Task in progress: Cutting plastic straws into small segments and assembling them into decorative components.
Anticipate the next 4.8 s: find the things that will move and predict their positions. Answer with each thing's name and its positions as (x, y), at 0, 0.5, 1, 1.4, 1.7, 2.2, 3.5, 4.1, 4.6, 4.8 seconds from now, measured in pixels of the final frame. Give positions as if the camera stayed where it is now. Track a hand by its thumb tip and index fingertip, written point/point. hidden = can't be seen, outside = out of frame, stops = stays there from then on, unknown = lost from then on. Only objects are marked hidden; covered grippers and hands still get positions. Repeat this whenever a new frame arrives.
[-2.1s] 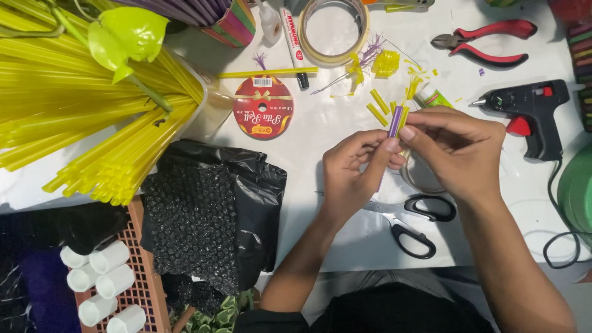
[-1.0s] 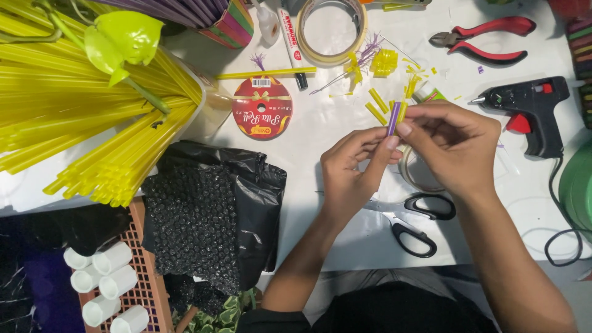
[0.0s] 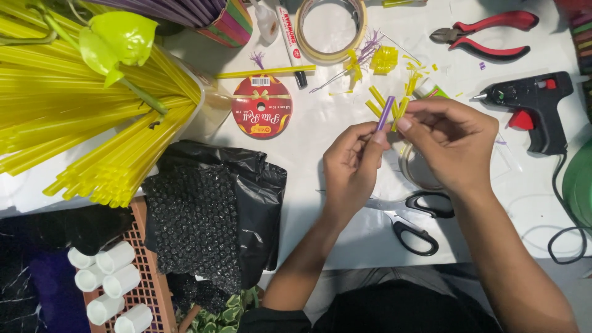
short yellow straw segment: (401, 110) (399, 111) (399, 110) (400, 109) (401, 109) (398, 112) (393, 108) (394, 109) (394, 108) (398, 99)
left hand: (379, 135)/(386, 127) (375, 135)/(389, 133) (387, 138)/(386, 134) (390, 138)/(389, 132) (389, 138)/(391, 133) (387, 139)/(388, 136) (381, 135)/(382, 132) (384, 135)/(384, 133) (381, 135)/(386, 132) (374, 131)/(374, 125)
right hand: (398, 121)/(404, 108) (397, 119)/(402, 108) (395, 119)/(402, 107) (397, 119)/(403, 107) (397, 119)/(404, 107) (396, 121)/(401, 109) (390, 119)/(397, 107) (392, 118)/(399, 107) (390, 120)/(398, 103) (403, 106)/(402, 100)

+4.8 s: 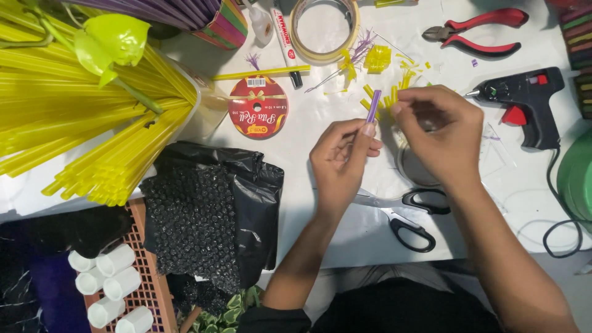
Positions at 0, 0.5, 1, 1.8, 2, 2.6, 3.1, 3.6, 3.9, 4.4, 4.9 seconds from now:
long purple straw: (369, 119) (375, 127) (382, 135) (393, 146) (398, 151) (394, 152) (365, 157) (315, 133) (304, 119) (295, 62) (255, 67)
black-handled scissors: (395, 207) (392, 209) (397, 215) (468, 220) (470, 221) (467, 219) (456, 216) (393, 202) (374, 195) (368, 193) (368, 193)
left hand: (369, 129)/(370, 124) (371, 136)/(372, 133) (378, 145)/(378, 141) (389, 155)/(391, 153) (392, 159)/(394, 155) (391, 161)/(389, 157) (384, 158)/(383, 153) (322, 119)/(322, 113) (305, 119)/(307, 103) (283, 76)/(291, 61) (314, 92)/(328, 73)
right hand: (398, 105)/(397, 99) (407, 237)/(411, 211) (418, 248)/(431, 217) (471, 250)/(473, 245) (476, 247)/(474, 243) (469, 246)/(472, 242) (459, 242)/(464, 245) (407, 231)/(419, 209) (394, 219)/(401, 190) (406, 207)/(405, 196) (443, 162)/(447, 156)

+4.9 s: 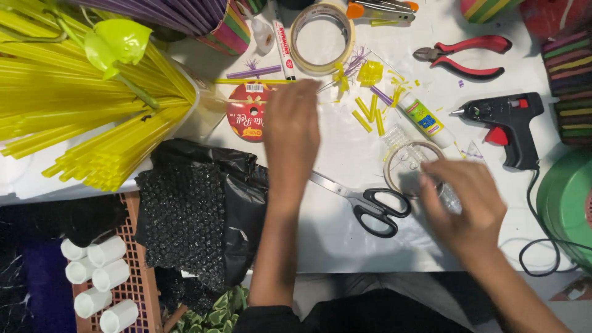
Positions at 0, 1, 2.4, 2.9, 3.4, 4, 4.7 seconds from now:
short yellow straw segment: (373, 108) (373, 114) (376, 128) (379, 142) (380, 131) (387, 145) (385, 145)
left hand: (306, 100)/(320, 83) (362, 122)/(362, 111) (364, 135)/(377, 138) (373, 148)/(381, 156) (367, 143)/(379, 151) (379, 155)/(386, 165) (380, 154)/(385, 164)
right hand: (424, 173)/(427, 167) (384, 113)/(378, 103) (376, 134)/(373, 134) (384, 125)/(380, 142) (372, 141)/(375, 136) (398, 124)/(391, 152) (394, 121)/(390, 147)

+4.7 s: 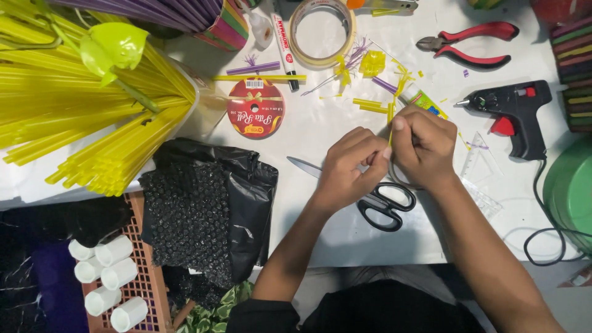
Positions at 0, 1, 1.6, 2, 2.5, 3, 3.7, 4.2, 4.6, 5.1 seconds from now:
short yellow straw segment: (390, 140) (387, 139) (382, 141) (383, 145) (375, 128) (374, 131) (368, 131) (374, 127) stops
left hand: (385, 148)/(390, 158) (379, 147)/(383, 157) (378, 144)/(380, 155) (376, 152)/(378, 163) (372, 134)/(374, 132) (369, 133)/(378, 131) (365, 127)/(368, 117) (366, 128)/(372, 121) stops
right hand: (399, 114)/(394, 141) (394, 114)/(391, 141) (382, 122)/(383, 135) (390, 123)/(390, 150) (382, 125)/(380, 117) (375, 125)/(378, 124) (374, 134)/(371, 128) (378, 120)/(376, 117) (376, 122)/(378, 121) (377, 125)/(379, 127)

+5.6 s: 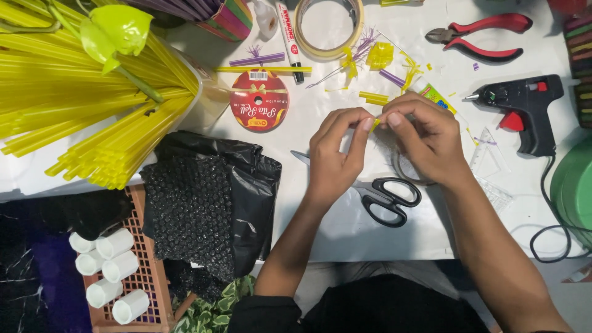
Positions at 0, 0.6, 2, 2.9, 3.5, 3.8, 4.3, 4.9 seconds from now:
right hand: (389, 114)/(381, 122) (388, 115)/(386, 118) (386, 123)/(384, 123) (386, 111)/(384, 109) (390, 129)/(373, 117) (391, 119)/(380, 109) (386, 115)/(387, 117) (384, 120)/(385, 122)

